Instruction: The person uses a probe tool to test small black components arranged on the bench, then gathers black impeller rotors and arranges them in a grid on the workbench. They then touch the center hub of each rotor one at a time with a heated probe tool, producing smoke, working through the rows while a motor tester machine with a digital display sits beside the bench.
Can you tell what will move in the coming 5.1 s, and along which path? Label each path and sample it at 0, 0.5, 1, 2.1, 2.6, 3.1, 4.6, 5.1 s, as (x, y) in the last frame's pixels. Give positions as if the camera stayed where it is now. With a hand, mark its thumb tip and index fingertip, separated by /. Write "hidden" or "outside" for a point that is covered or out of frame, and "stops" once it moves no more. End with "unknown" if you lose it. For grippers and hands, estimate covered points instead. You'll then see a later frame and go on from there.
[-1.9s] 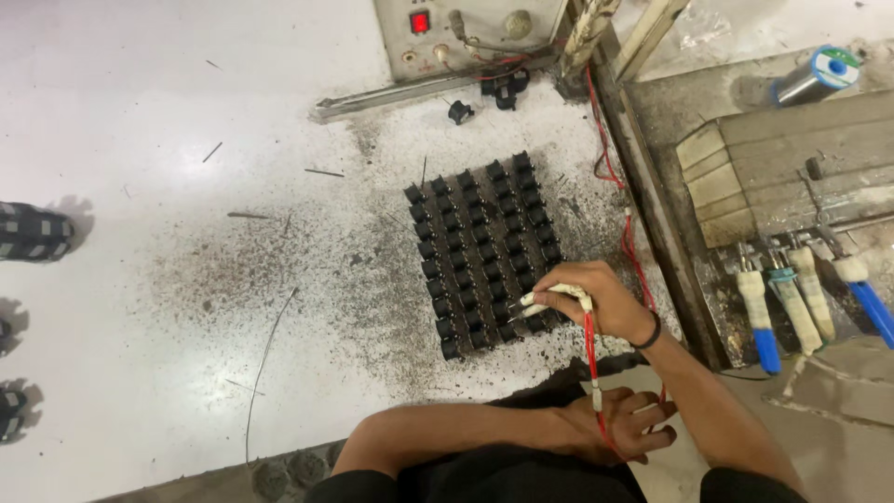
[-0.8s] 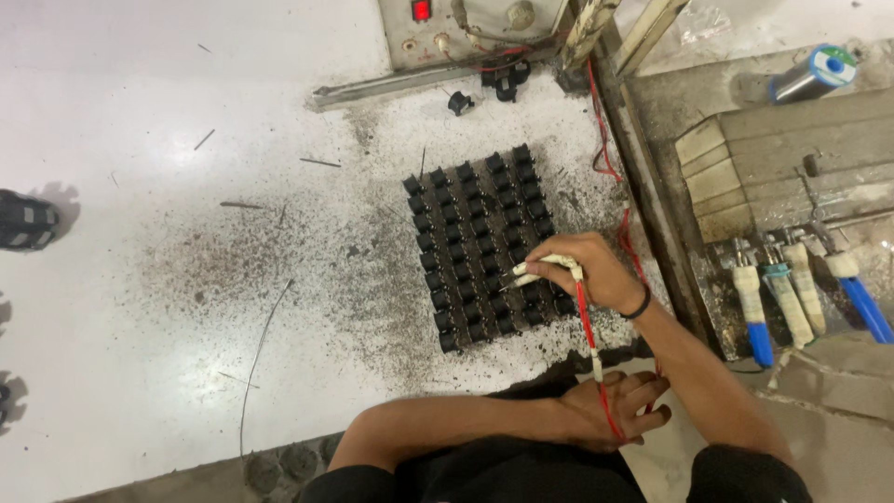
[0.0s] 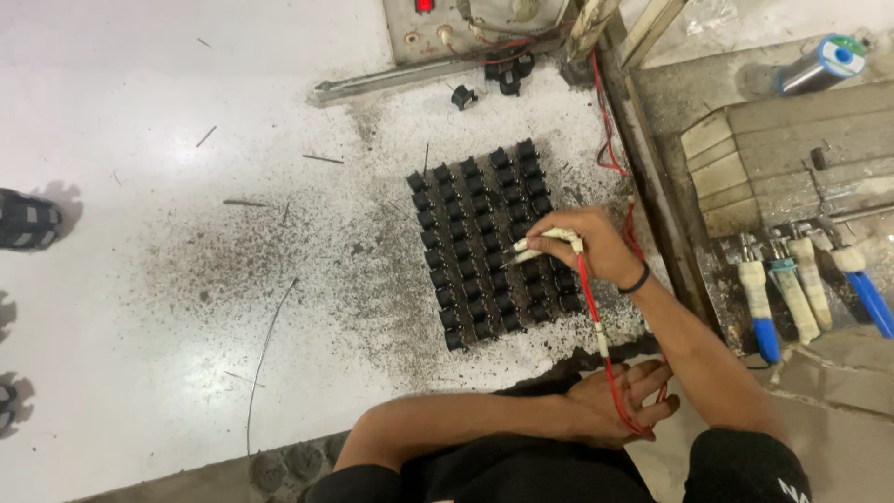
white taped probe with red cable: (550, 239) (553, 223) (545, 201) (534, 174) (524, 150) (515, 134) (500, 179) (506, 205)
left hand: (647, 438)/(670, 403) (654, 439)/(675, 396) (651, 437)/(679, 390) (650, 432)/(677, 379) (639, 387)/(667, 372) (640, 388)/(663, 362) (630, 396)/(657, 365) (629, 411)/(653, 382)
right hand: (534, 245)/(532, 237) (538, 231)/(534, 223) (529, 210)/(528, 201) (518, 183)/(518, 175) (509, 159)/(508, 150) (495, 144)/(496, 137) (483, 185)/(481, 180) (488, 213)/(487, 203)

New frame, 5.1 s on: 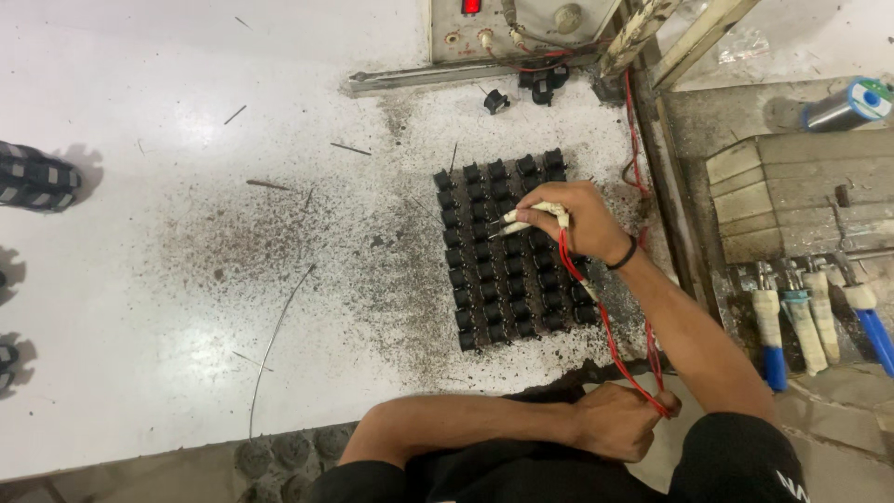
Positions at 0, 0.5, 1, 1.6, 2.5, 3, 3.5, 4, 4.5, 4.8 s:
white taped probe with red cable: (539, 212) (546, 231) (535, 238) (540, 259) (555, 301) (571, 328) (560, 330) (527, 337) (526, 307) (520, 306)
left hand: (640, 431)/(667, 404) (642, 432)/(675, 409) (642, 434)/(674, 411) (646, 450)/(674, 416) (637, 437)/(666, 421) (634, 441)/(672, 430) (639, 441)/(668, 428) (632, 460)/(657, 431) (641, 445)/(675, 427) (646, 449)/(668, 430)
right hand: (521, 218)/(520, 209) (529, 235)/(528, 226) (519, 246)/(519, 236) (522, 268)/(520, 257) (537, 308)/(538, 297) (555, 332)/(551, 320) (540, 338)/(542, 326) (505, 343)/(506, 332) (506, 312)/(507, 301) (503, 312)/(501, 301)

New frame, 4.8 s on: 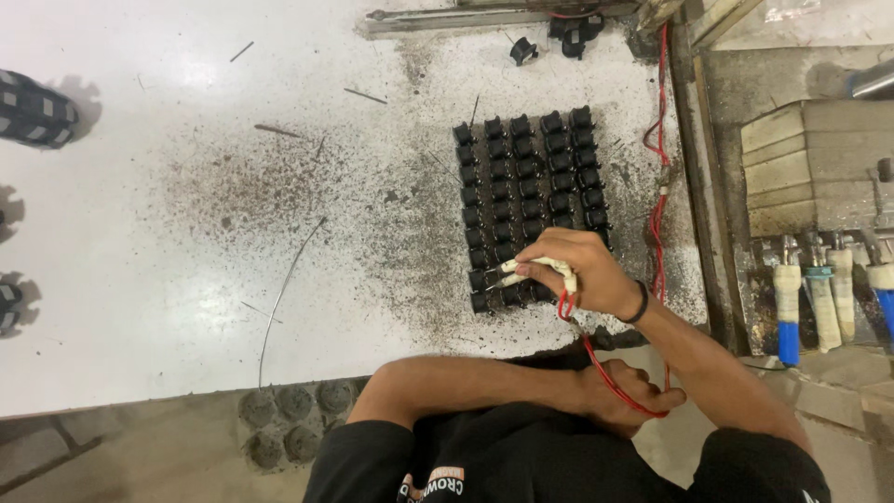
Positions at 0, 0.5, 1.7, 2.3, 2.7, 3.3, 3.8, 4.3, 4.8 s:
white taped probe with red cable: (542, 265) (536, 247) (535, 178) (521, 171) (533, 163) (528, 142) (527, 140) (521, 112) (519, 99)
left hand: (651, 412)/(676, 395) (643, 416)/(668, 403) (648, 402)/(674, 391) (641, 395)/(677, 381) (647, 391)/(666, 382) (644, 382)/(667, 367) (638, 390)/(672, 365) (655, 380)/(661, 358) (659, 385)/(673, 350)
right hand: (524, 271)/(523, 259) (519, 255)/(518, 244) (513, 185)/(515, 176) (505, 176)/(506, 168) (512, 172)/(511, 162) (508, 150)/(511, 143) (509, 149)/(511, 140) (505, 123)/(506, 116) (497, 111)/(497, 103)

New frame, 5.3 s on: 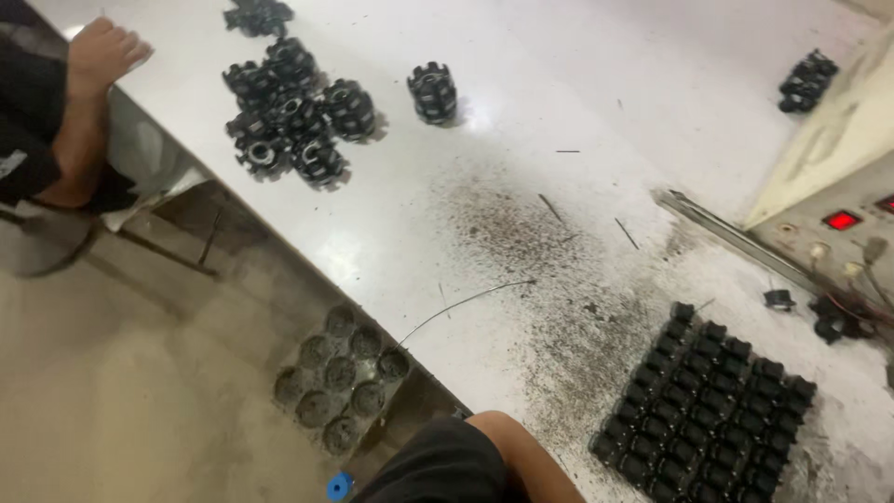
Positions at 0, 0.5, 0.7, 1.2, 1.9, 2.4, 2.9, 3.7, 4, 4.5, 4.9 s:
clear plastic tray with round pockets: hidden hidden hidden hidden hidden (183, 320) (197, 343) (446, 262) (459, 257) (470, 232) (470, 232)
bunch of small black components: hidden hidden hidden hidden hidden hidden hidden (662, 277) (596, 216) (611, 214) (611, 214)
bunch of small black components: hidden hidden hidden hidden hidden hidden hidden hidden hidden (622, 358) (556, 243)

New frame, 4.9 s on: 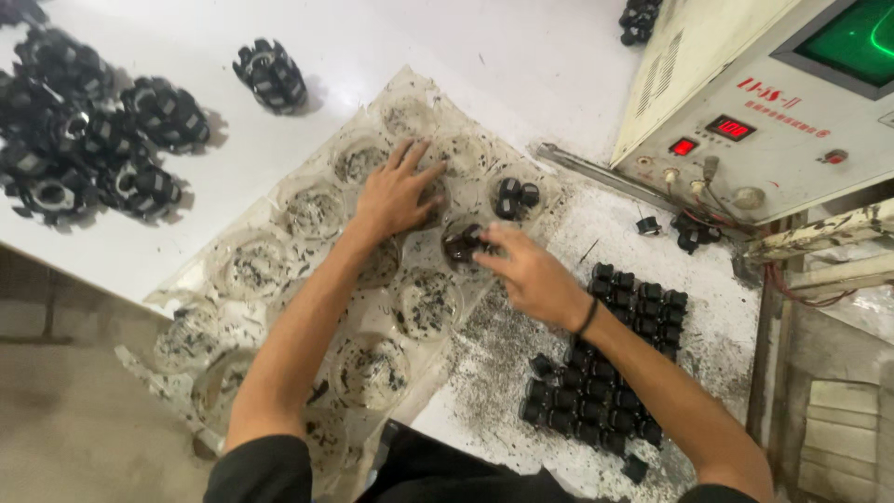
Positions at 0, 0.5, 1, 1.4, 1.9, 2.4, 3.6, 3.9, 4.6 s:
bunch of small black components: hidden (500, 322) (436, 300) stops
bunch of small black components: hidden hidden (586, 293) (557, 223) (466, 144) stops
bunch of small black components: hidden hidden hidden hidden hidden (555, 301) (440, 88) stops
bunch of small black components: hidden hidden hidden (563, 392) (565, 390) (557, 386) (421, 139) stops
bunch of small black components: hidden hidden hidden hidden hidden hidden (619, 292) (522, 188) (410, 16)
left hand: (442, 199)/(445, 161) (432, 196)/(445, 160) (430, 197)/(441, 159) (525, 430)/(553, 366) (538, 429)/(559, 371) (524, 385)/(546, 361) (442, 324)/(446, 292) (487, 372)/(493, 331) (590, 412)/(603, 402)
right hand: (499, 277)/(476, 268) (489, 348)/(493, 333) (582, 305)/(546, 297) (554, 237)/(530, 223) (535, 237)/(506, 243) (548, 311)/(532, 306) (612, 308)/(589, 293) (511, 204)/(496, 193) (623, 368)/(591, 357)

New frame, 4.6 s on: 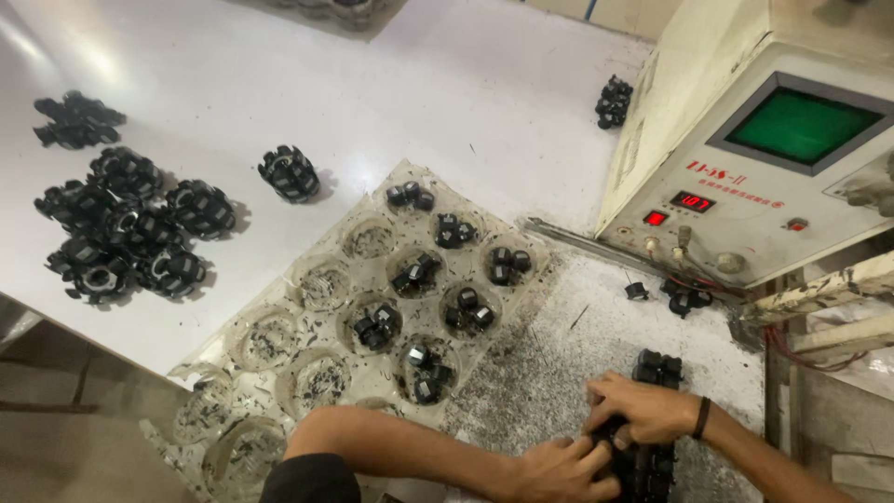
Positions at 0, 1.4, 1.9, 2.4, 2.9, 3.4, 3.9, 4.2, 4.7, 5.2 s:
clear plastic tray with round pockets: (366, 335) (370, 309) (401, 258) (405, 245) stops
bunch of small black components: (610, 428) (363, 179) stops
bunch of small black components: (608, 475) (329, 255) (348, 203) stops
bunch of small black components: hidden (604, 337) (435, 303) stops
bunch of small black components: hidden hidden hidden (591, 373) (375, 270) stops
bunch of small black components: hidden hidden hidden hidden (567, 474) (325, 249) stops
bunch of small black components: hidden hidden hidden hidden hidden (662, 383) (408, 381) stops
bunch of small black components: hidden hidden hidden hidden hidden (664, 461) (664, 461) (664, 483) (414, 356) (337, 339)
left hand: (593, 495)/(606, 483) (365, 264)/(340, 243) (398, 209)/(368, 194) (546, 440)/(551, 414) (566, 492)/(580, 444) (358, 247)/(331, 225) (341, 247)/(325, 227) (472, 338)/(465, 315) outside (566, 462)/(528, 444)
right hand: (621, 446)/(588, 432) (603, 355)/(579, 338) (554, 359)/(528, 367) (581, 386)/(565, 367) (466, 279)/(434, 280) (669, 394)/(642, 371) (462, 381)/(439, 375) (691, 491)/(643, 465) (428, 373)/(405, 365) (528, 324)/(512, 312)

